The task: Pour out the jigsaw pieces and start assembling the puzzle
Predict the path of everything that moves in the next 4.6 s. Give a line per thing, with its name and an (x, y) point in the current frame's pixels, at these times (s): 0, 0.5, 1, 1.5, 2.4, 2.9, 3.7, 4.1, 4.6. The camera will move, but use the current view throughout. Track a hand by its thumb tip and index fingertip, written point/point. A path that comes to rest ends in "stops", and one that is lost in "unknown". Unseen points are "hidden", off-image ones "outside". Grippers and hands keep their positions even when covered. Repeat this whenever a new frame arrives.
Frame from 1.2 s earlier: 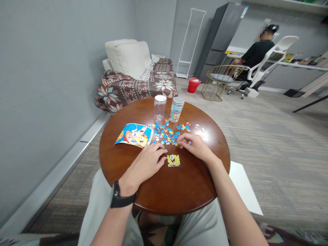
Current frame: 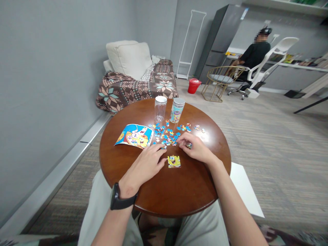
yellow jigsaw piece: (179, 143) (180, 144) (176, 145) (177, 144) (177, 146) (176, 148) stops
left hand: (164, 158)/(167, 153) (164, 158)/(167, 154) (164, 158)/(167, 154) (164, 159)/(167, 153) (165, 159)/(167, 153) (165, 158)/(167, 154) (165, 158)/(167, 154) (164, 158)/(167, 154) (167, 163)/(169, 167)

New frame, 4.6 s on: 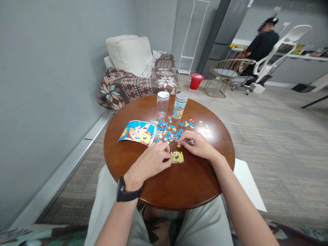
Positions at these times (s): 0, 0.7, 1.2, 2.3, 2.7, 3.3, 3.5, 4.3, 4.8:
left hand: (170, 158)/(172, 163) (171, 159)/(172, 164) (171, 159)/(172, 164) (170, 158)/(173, 161) (169, 159)/(173, 156) (164, 152)/(167, 148) (165, 152)/(168, 149) (166, 153)/(168, 149) (169, 158)/(173, 159)
right hand: (181, 143)/(179, 145) (174, 146)/(173, 149) (172, 148)/(170, 149) (194, 129)/(192, 128) (207, 132)/(203, 127) (207, 133)/(202, 127) (205, 132)/(200, 131) (201, 132)/(200, 132) (198, 131)/(196, 132)

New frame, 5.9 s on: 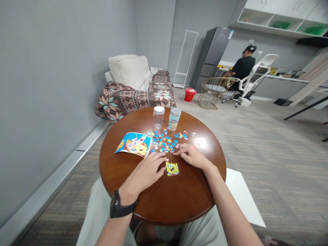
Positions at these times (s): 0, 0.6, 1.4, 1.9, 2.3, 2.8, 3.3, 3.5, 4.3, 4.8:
left hand: (164, 167)/(168, 160) (166, 167)/(171, 161) (166, 172)/(170, 173) (166, 172)/(170, 173) (166, 171)/(170, 174) (167, 172)/(170, 174) (166, 172)/(170, 173) (166, 172)/(170, 173) (166, 172)/(170, 175) (149, 154)/(150, 148)
right hand: (181, 153)/(172, 157) (181, 151)/(172, 153) (174, 157)/(173, 159) (174, 159)/(173, 162) (173, 160)/(174, 162) (174, 160)/(174, 161) (173, 161)/(173, 160) (173, 162)/(174, 161) (198, 135)/(194, 145) (188, 144)/(188, 150)

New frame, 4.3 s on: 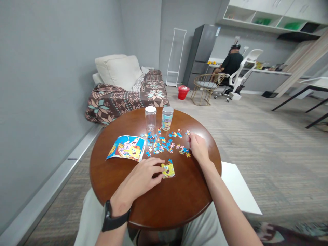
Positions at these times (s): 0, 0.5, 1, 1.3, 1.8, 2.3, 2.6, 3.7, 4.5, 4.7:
left hand: (161, 174)/(165, 177) (143, 157)/(144, 151) (148, 151)/(147, 148) (149, 113)/(149, 119) (155, 132)/(151, 139) (156, 139)/(156, 138) (157, 140)/(157, 140) (162, 149)/(153, 148) (154, 155)/(148, 146) (154, 154)/(147, 146)
right hand: (191, 133)/(188, 144) (182, 142)/(183, 149) (179, 145)/(178, 147) (162, 134)/(158, 130) (164, 135)/(163, 132) (164, 144)/(164, 142) (167, 144)/(165, 144) (165, 148)/(164, 149) (172, 156)/(169, 156) (169, 148)/(166, 148)

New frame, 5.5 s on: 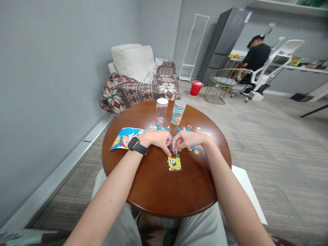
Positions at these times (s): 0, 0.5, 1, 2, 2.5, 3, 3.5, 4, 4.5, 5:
left hand: (171, 157)/(164, 147) (170, 159)/(164, 147) (170, 159)/(163, 148) (170, 158)/(164, 147) (171, 159)/(163, 147) (171, 156)/(163, 146) (172, 155)/(163, 145) (171, 144)/(163, 139) (167, 141)/(158, 137) (158, 131)/(155, 129)
right hand: (177, 153)/(173, 151) (175, 155)/(172, 156) (174, 156)/(172, 156) (172, 156)/(176, 153) (172, 156)/(175, 154) (172, 155)/(178, 151) (171, 144)/(178, 144) (181, 138)/(195, 148) (181, 128)/(184, 136) (186, 131)/(183, 129)

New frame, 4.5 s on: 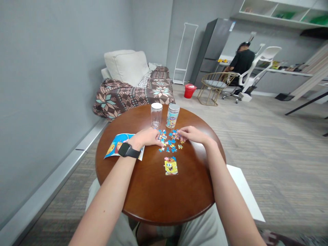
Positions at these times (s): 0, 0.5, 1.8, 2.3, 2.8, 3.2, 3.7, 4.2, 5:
left hand: (163, 145)/(154, 142) (153, 136)/(151, 134) (155, 137)/(156, 137) (158, 137)/(157, 139) (158, 137)/(157, 138) (159, 138)/(158, 139) (168, 146)/(160, 143) (171, 153)/(162, 145) (176, 146)/(168, 141)
right hand: (176, 132)/(179, 139) (181, 135)/(179, 133) (163, 140)/(159, 138) (165, 137)/(169, 136) (165, 137)/(163, 133) (166, 136)/(166, 132) (168, 133)/(168, 131) (170, 130)/(169, 130) (171, 131)/(170, 130)

